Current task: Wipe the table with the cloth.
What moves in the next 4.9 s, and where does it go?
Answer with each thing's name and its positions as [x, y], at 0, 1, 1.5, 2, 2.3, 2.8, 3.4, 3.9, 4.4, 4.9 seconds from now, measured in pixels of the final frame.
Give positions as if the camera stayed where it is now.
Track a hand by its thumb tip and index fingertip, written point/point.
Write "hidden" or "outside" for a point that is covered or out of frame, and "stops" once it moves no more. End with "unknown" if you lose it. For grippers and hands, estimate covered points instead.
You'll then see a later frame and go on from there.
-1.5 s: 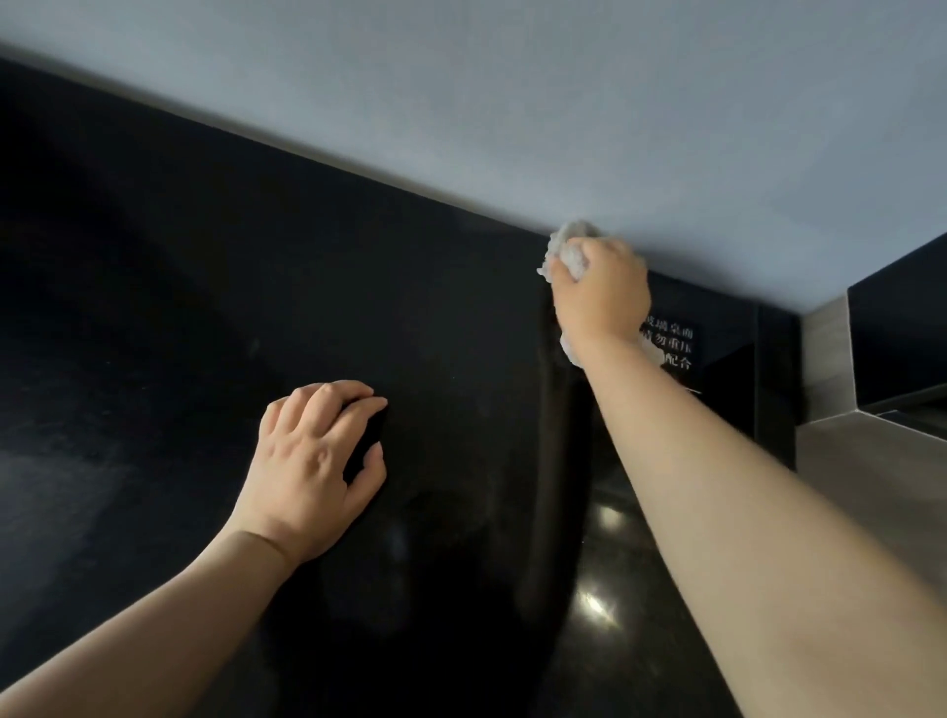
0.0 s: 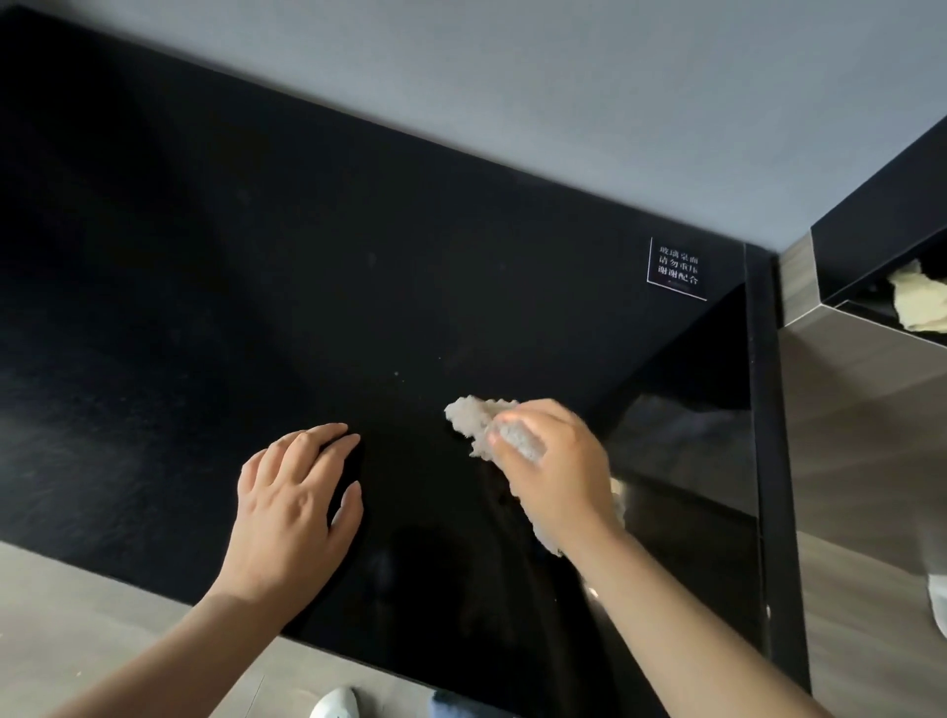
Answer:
light grey cloth: [511, 438] [486, 386] [551, 510] [422, 695] [536, 527] [593, 296] [575, 197] [556, 179] [501, 250] [474, 207]
left hand: [355, 485]/[350, 446] [324, 492]/[323, 459] [324, 493]/[322, 456] [323, 496]/[321, 460] [327, 495]/[325, 459] [401, 351]/[384, 323] [410, 332]/[396, 311] stops
right hand: [494, 434]/[494, 428] [472, 385]/[471, 377] [551, 490]/[550, 476] [405, 677]/[404, 658] [541, 475]/[539, 467] [603, 249]/[605, 252] [570, 191]/[575, 206] [552, 163]/[558, 177] [488, 241]/[483, 243] [464, 206]/[459, 209]

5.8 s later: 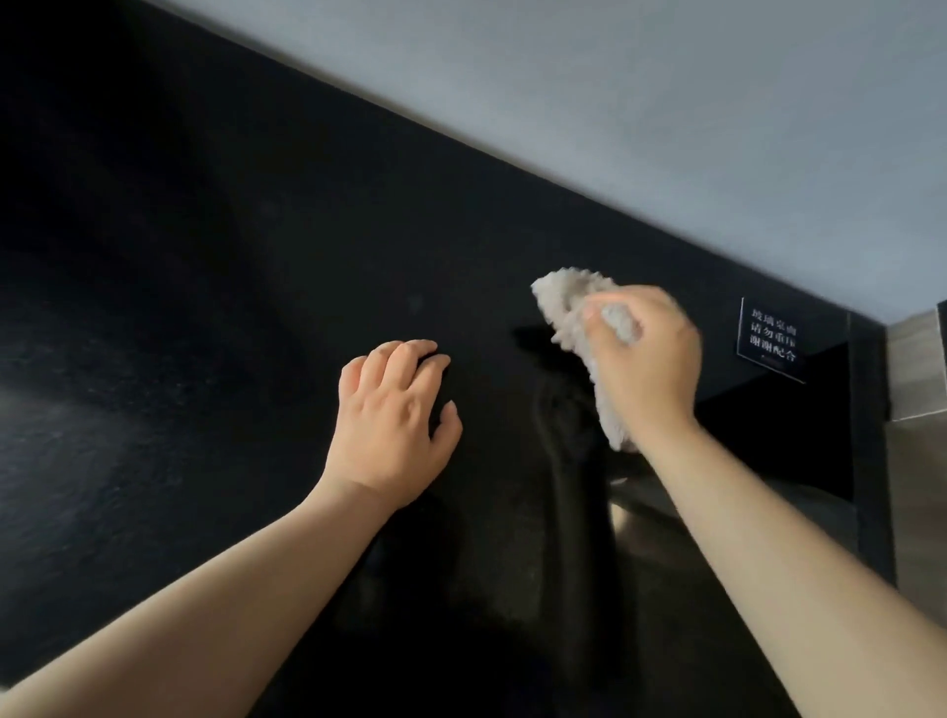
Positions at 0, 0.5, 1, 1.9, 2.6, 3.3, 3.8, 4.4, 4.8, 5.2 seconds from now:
light grey cloth: [595, 326] [488, 508] [462, 521] [443, 509] [530, 554] outside [520, 542] [571, 201] [473, 240] [509, 173]
left hand: [444, 406]/[435, 370] [342, 546]/[349, 496] [294, 594]/[303, 544] [173, 649]/[197, 590] [182, 653]/[197, 587] [182, 685]/[193, 602] [266, 497]/[280, 455] [371, 334]/[361, 314] stops
right hand: [594, 315]/[585, 311] [477, 505]/[468, 496] [437, 524]/[427, 505] [432, 489]/[423, 472] [528, 536]/[523, 514] outside [540, 464]/[534, 449] [573, 169]/[570, 178] [452, 239]/[447, 236] [498, 165]/[498, 162]

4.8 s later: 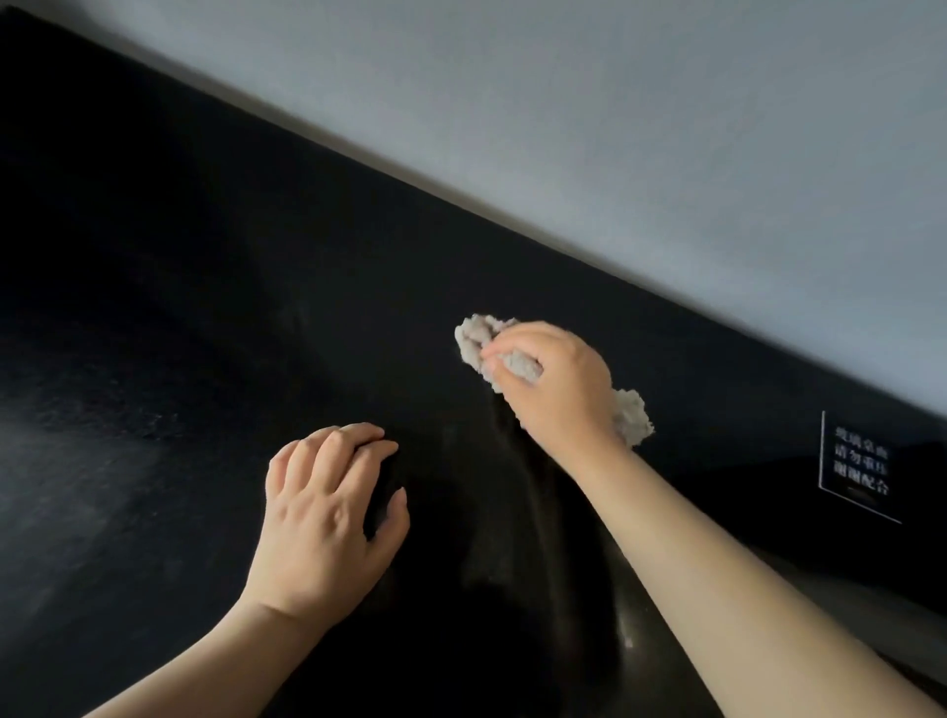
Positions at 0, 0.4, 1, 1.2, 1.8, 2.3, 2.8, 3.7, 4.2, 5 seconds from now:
light grey cloth: [515, 363] [553, 267] [553, 336] [462, 415] [412, 452] [415, 569] outside outside [362, 574] [472, 235]
left hand: [398, 491]/[385, 454] [399, 490]/[389, 454] [396, 491]/[388, 454] [364, 497]/[383, 465] [220, 586]/[239, 534] [209, 588]/[230, 531] outside outside [78, 635]/[105, 556] [147, 546]/[155, 477]
right hand: [490, 362]/[484, 356] [541, 259]/[539, 253] [542, 331]/[541, 322] [447, 417]/[440, 404] [394, 444]/[405, 430] [402, 551]/[406, 530] outside outside [386, 509]/[395, 488] [454, 221]/[477, 228]

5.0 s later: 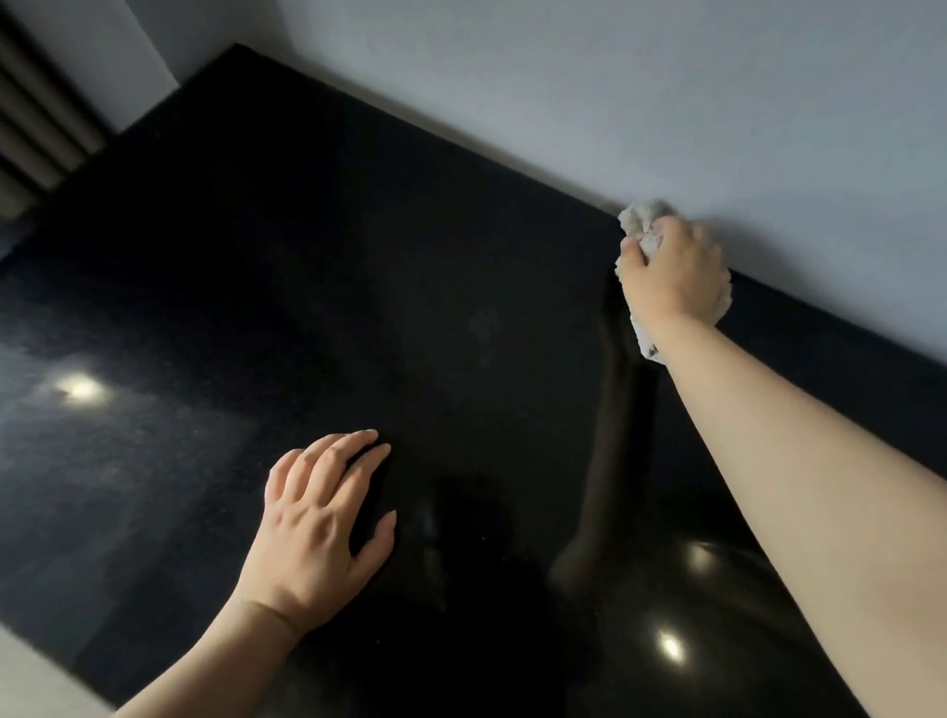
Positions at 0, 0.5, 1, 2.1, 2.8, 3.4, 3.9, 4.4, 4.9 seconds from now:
light grey cloth: [645, 249] [518, 419] [524, 364] [519, 428] [416, 511] [441, 589] outside outside [392, 494]
left hand: [390, 512]/[381, 454] [390, 512]/[383, 454] [389, 512]/[382, 454] [218, 625]/[235, 567] [196, 623]/[228, 567] [199, 626]/[227, 567] [205, 632]/[229, 568] [187, 631]/[228, 580] [194, 475]/[222, 451]
right hand: [633, 236]/[648, 242] [502, 410]/[499, 403] [517, 360]/[518, 352] [516, 407]/[513, 392] [399, 505]/[406, 477] [419, 599]/[451, 555] outside outside [410, 435]/[418, 423]

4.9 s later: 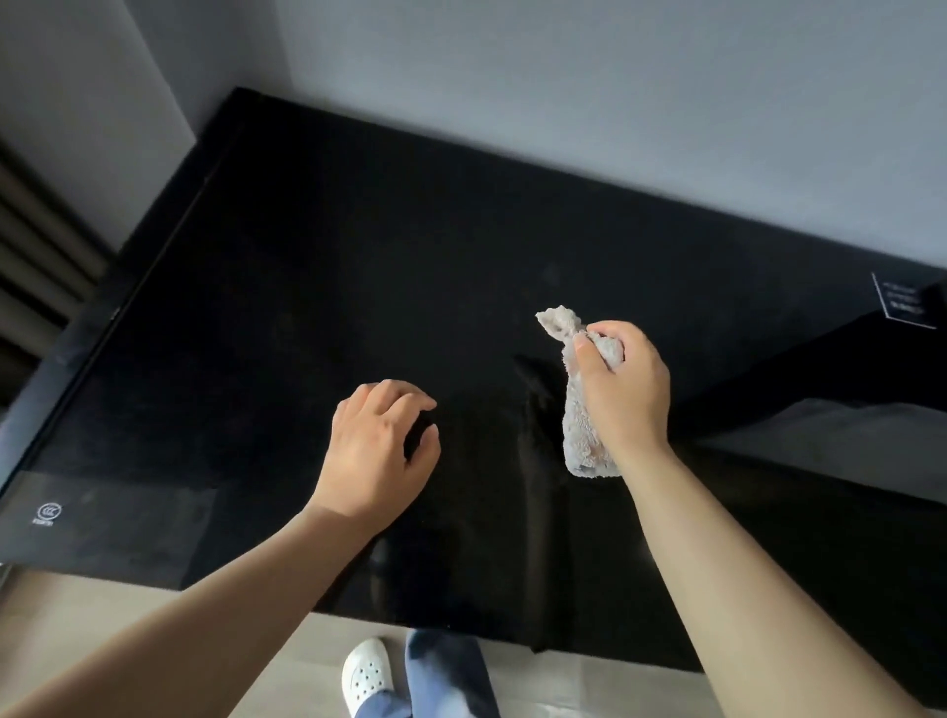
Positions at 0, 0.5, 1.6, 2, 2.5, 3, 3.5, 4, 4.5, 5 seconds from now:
light grey cloth: [583, 388] [593, 235] [552, 215] [590, 220] [587, 218] [588, 237] [558, 301] [566, 263] [604, 290] [595, 379]
left hand: [429, 425]/[429, 409] [447, 303]/[426, 283] [444, 303]/[426, 282] [444, 304]/[426, 282] [443, 303]/[425, 282] [444, 301]/[426, 281] [446, 300]/[428, 280] [446, 300]/[428, 278] [446, 320]/[437, 295] [437, 441]/[436, 411]
right hand: [588, 341]/[585, 334] [600, 191]/[605, 185] [543, 209]/[550, 198] [585, 200]/[592, 185] [588, 207]/[602, 188] [592, 241]/[591, 208] [557, 312]/[543, 285] [568, 274]/[564, 249] [610, 274]/[604, 260] [611, 359]/[606, 333]

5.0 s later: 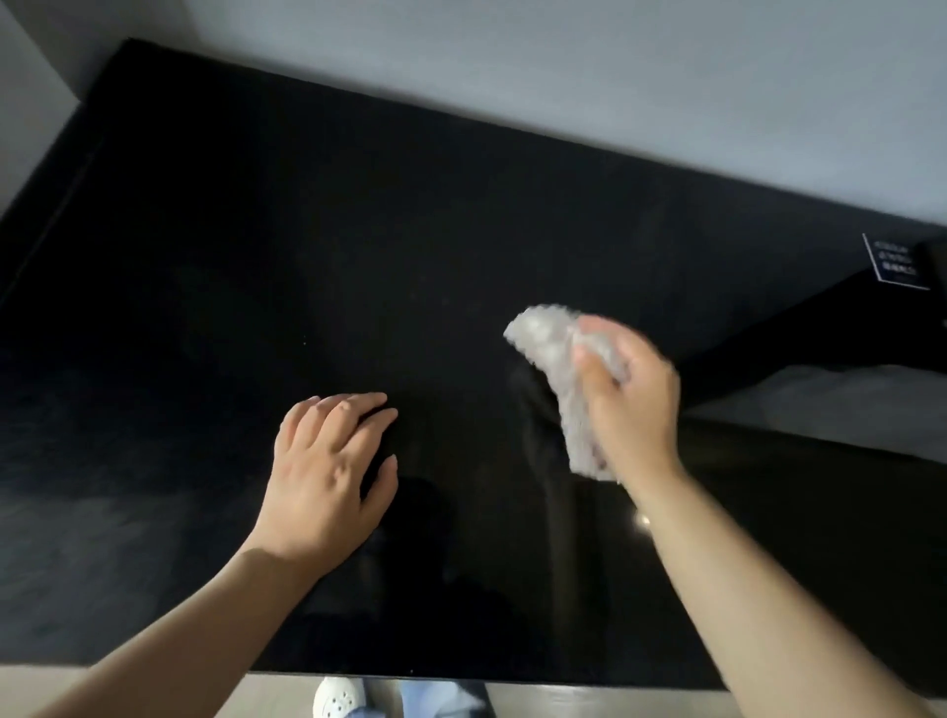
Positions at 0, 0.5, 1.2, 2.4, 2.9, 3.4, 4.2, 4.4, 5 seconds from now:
light grey cloth: [570, 373] [504, 469] [509, 568] [571, 492] [560, 263] [522, 157] [500, 157] [483, 139] [503, 144]
left hand: [389, 457]/[388, 419] [383, 457]/[384, 417] [384, 457]/[383, 416] [379, 458]/[383, 419] [386, 325]/[386, 302] [385, 247]/[371, 224] stops
right hand: [587, 348]/[580, 318] [499, 466]/[490, 432] [515, 562]/[502, 523] [590, 443]/[584, 434] [574, 219]/[575, 203] [527, 116]/[521, 119] [521, 101]/[539, 101] [476, 135]/[503, 107] [502, 129]/[519, 139]

